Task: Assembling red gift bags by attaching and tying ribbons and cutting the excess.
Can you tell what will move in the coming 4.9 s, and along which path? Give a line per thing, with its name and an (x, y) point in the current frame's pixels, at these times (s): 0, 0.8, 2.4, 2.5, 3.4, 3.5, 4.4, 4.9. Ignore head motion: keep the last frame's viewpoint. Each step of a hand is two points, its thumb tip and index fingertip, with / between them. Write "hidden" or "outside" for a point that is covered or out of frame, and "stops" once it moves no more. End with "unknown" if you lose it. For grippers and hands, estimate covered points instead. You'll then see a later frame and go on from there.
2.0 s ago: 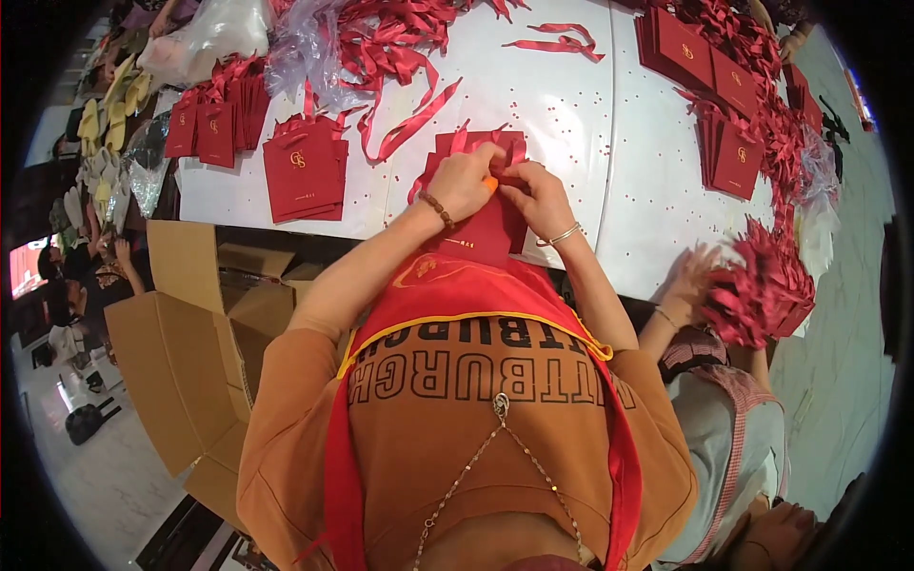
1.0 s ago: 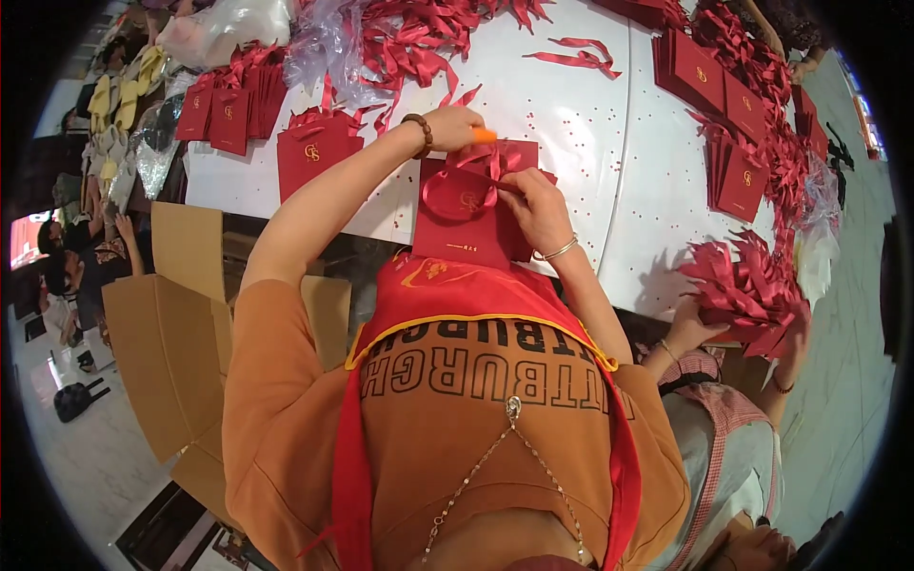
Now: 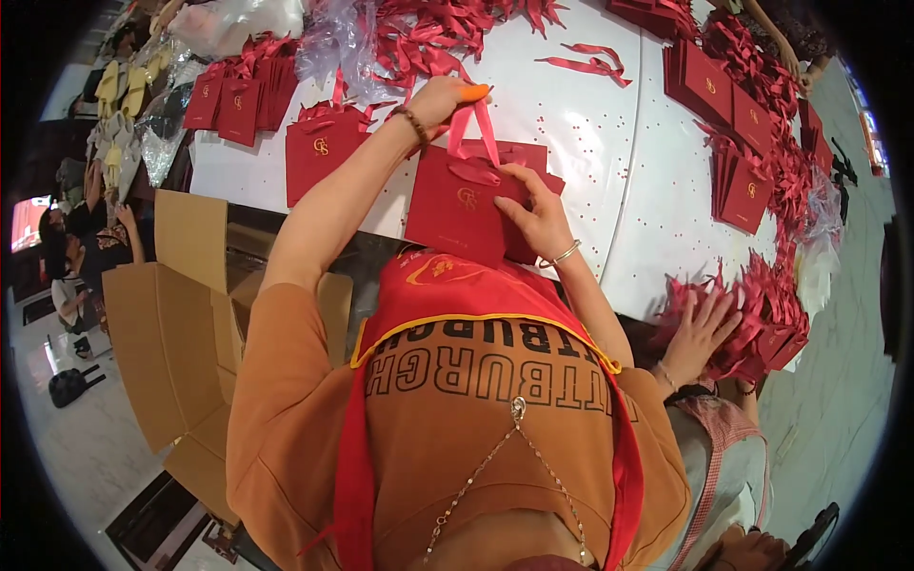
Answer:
orange hand tool: (474, 93) (315, 133) (473, 175) (473, 175) (491, 180) (485, 156) (434, 190) (370, 164)
red gift bag with gold logo: (460, 204) (338, 148) (323, 141) stops
red satin ribbon: (462, 110) (462, 110) (403, 166) (403, 166) (405, 172) (473, 181) (465, 180) (450, 158)
left hand: (480, 88)/(483, 91) (313, 131)/(305, 112) (483, 172)/(488, 168) (483, 171)/(487, 167) (486, 161)/(489, 150) (486, 159)/(477, 158) (439, 193)/(450, 163) (388, 154)/(408, 120)
right hand: (505, 203)/(509, 167) (500, 183)/(501, 161) (499, 179)/(503, 163) (499, 180)/(504, 163) (503, 184)/(505, 169) (499, 186)/(504, 174) (505, 181)/(506, 162) (507, 176)/(510, 159)

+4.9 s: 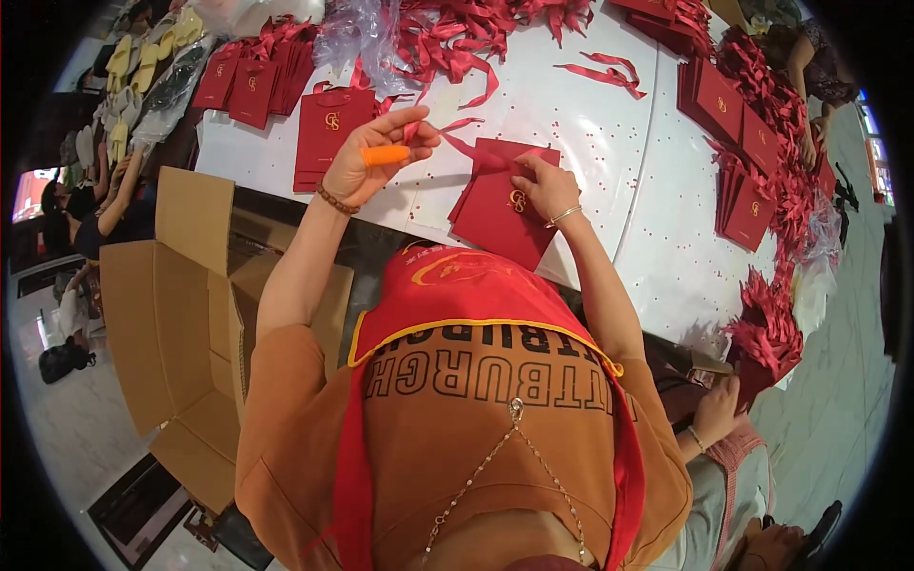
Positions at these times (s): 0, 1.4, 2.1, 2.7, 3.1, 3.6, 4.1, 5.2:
orange hand tool: (384, 154) (519, 185) (521, 189) (524, 191) (519, 194) (520, 181) (533, 149) (461, 133)
red gift bag with gold logo: (507, 214) (506, 215) (507, 217) (507, 219) (490, 217) (490, 219) (488, 216) (518, 205)
red satin ribbon: (471, 151) (463, 174) (462, 176) (466, 178) (473, 206) (482, 207) (478, 208) (536, 131)
red satin ribbon: (424, 141) (424, 141) (424, 141) (424, 141) (424, 141) (424, 141) (424, 141) (409, 122)
left hand: (403, 145)/(425, 113) (528, 181)/(541, 160) (524, 183)/(525, 178) (529, 190)/(531, 174) (520, 183)/(511, 177) (523, 181)/(516, 185) (533, 141)/(531, 145) (460, 127)/(460, 120)
right hand: (515, 177)/(520, 161) (540, 194)/(550, 187) (537, 195)/(549, 189) (539, 197)/(541, 184) (528, 201)/(528, 187) (529, 205)/(529, 192) (525, 209)/(528, 194) (550, 177)/(555, 169)

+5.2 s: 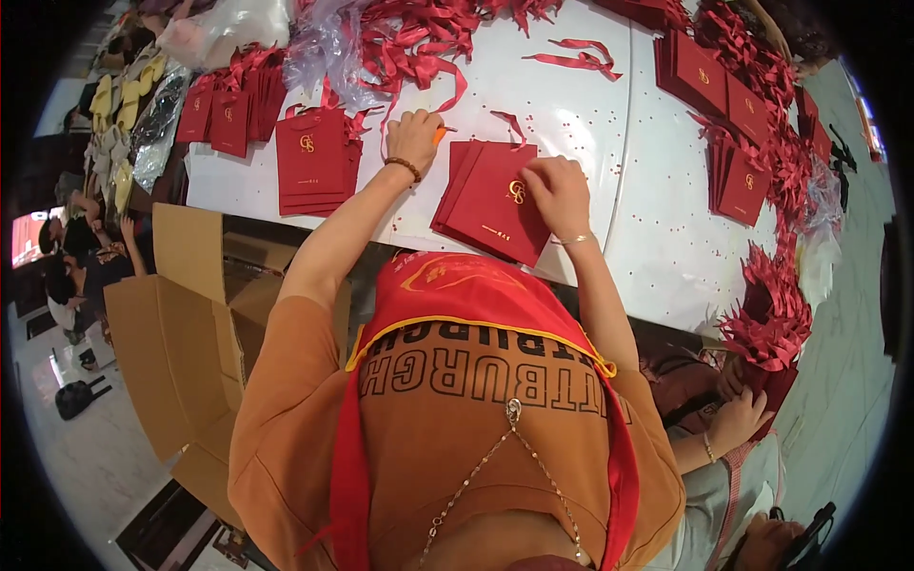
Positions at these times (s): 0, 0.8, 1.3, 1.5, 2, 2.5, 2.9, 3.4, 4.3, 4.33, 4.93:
orange hand tool: (438, 136) (478, 175) (483, 179) (485, 178) (485, 180) (478, 165) (439, 103) (442, 138) (504, 190) stops
red gift bag with gold logo: (500, 204) (497, 220) (496, 220) (496, 220) (491, 219) (485, 219) (488, 216) (486, 215) (490, 221) (490, 221) (479, 219)
red satin ribbon: (386, 131) (411, 155) (412, 157) (411, 158) (417, 140) (428, 197) (436, 184) (449, 181) (454, 171) (454, 171) (520, 160)
left hand: (437, 130)/(436, 123) (483, 171)/(485, 165) (487, 170)/(488, 165) (489, 170)/(488, 164) (487, 168)/(476, 156) (481, 176)/(466, 172) (447, 107)/(432, 110) (449, 140)/(443, 138) (507, 184)/(512, 179) (506, 185)/(512, 180) (500, 186)/(503, 163)
right hand: (529, 172)/(534, 164) (499, 184)/(508, 163) (503, 183)/(502, 163) (502, 182)/(499, 162) (496, 184)/(499, 170) (484, 188)/(489, 181) (496, 178)/(501, 169) (488, 178)/(497, 163) (518, 199)/(532, 182) (518, 199)/(532, 181) (517, 193)/(519, 174)

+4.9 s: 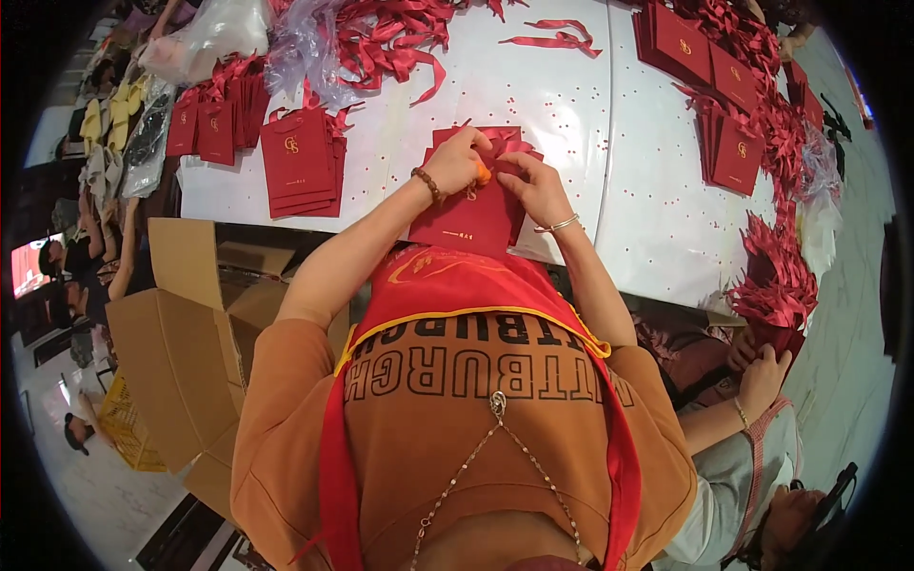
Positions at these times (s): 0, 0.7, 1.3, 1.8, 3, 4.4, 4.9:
orange hand tool: (483, 177) (488, 178) (482, 154) (453, 141) (423, 119) (287, 126) (447, 106)
red gift bag with gold logo: (466, 207) (471, 212) (452, 209) (450, 204) (453, 164) (305, 150) (290, 147)
red satin ribbon: (500, 143) (422, 174) (432, 192) (443, 201) (485, 125) hidden hidden
red satin ribbon: (440, 73) (440, 73) (440, 73) (440, 73) (440, 73) (440, 73) (420, 71)
left hand: (484, 172)/(485, 148) (495, 168)/(497, 153) (482, 160)/(478, 162) (455, 138)/(448, 127) (439, 115)/(445, 101) (287, 121)/(284, 111) (442, 113)/(455, 98)
right hand: (502, 177)/(503, 159) (505, 181)/(503, 164) (489, 180)/(494, 166) (493, 179)/(496, 168) (506, 161)/(512, 152) (485, 151)/(487, 145) (518, 175)/(520, 169)

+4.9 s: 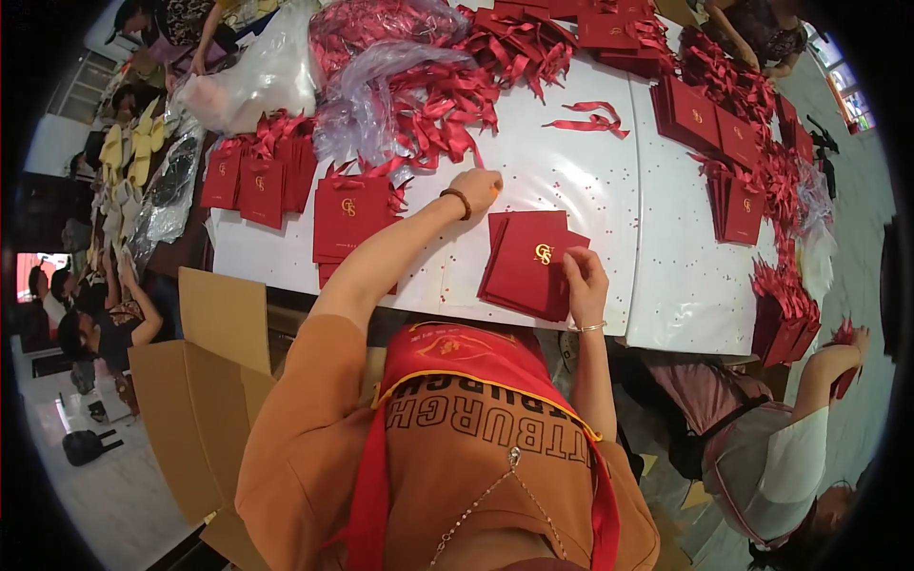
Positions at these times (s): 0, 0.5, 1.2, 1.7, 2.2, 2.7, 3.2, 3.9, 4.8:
orange hand tool: (497, 186) (425, 164) (498, 239) (504, 244) (510, 244) (512, 250) (518, 250) (501, 244) (501, 247)
red gift bag with gold logo: (530, 261) (535, 268) (524, 275) (526, 282) (527, 282) (527, 283) (528, 284) (521, 284) (517, 287)
red satin ribbon: (473, 150) (469, 191) (426, 237) (430, 241) (433, 244) (432, 245) (433, 250) (476, 271) (486, 278)
left hand: (493, 193)/(503, 178) (436, 156)/(438, 140) (507, 234)/(507, 233) (509, 241)/(507, 237) (512, 240)/(511, 238) (514, 243)/(514, 239) (515, 238)/(514, 236) (504, 249)/(497, 249) (508, 244)/(502, 247)
right hand: (570, 257)/(570, 250) (566, 237)/(565, 228) (524, 253)/(539, 230) (525, 245)/(524, 232) (527, 247)/(524, 231) (526, 248)/(520, 230) (523, 246)/(518, 231) (524, 263)/(527, 255) (515, 269)/(514, 261)

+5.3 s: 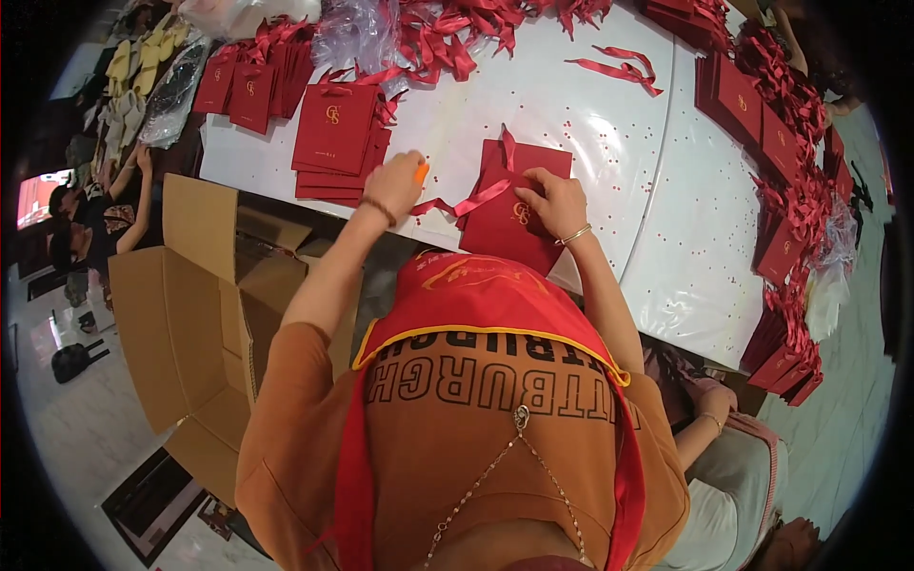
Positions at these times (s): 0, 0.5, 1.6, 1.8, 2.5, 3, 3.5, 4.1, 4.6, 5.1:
orange hand tool: (421, 171) (370, 210) (491, 183) (509, 184) (512, 189) (512, 192) (514, 198) (513, 184) (518, 182) (496, 131)
red gift bag with gold logo: (511, 224) (511, 224) (509, 221) (510, 222) (501, 220) (503, 221) (504, 226) (488, 224) stops
red satin ribbon: (471, 203) (450, 188) (473, 148) (474, 146) (479, 139) (477, 142) (475, 145) (481, 236) (483, 234) (477, 213)
left hand: (427, 173)/(418, 170) (383, 199)/(388, 191) (494, 175)/(497, 170) (516, 182)/(512, 171) (517, 186)/(523, 180) (513, 188)/(520, 171) (515, 196)/(519, 186) (518, 189)/(504, 180) (516, 183)/(515, 188) (503, 129)/(493, 144)
right hand: (520, 188)/(528, 176) (517, 187)/(526, 173) (544, 206)/(554, 195) (543, 198)/(549, 189) (534, 194)/(541, 177) (535, 198)/(538, 181) (530, 205)/(535, 191) (527, 207)/(530, 194) stops

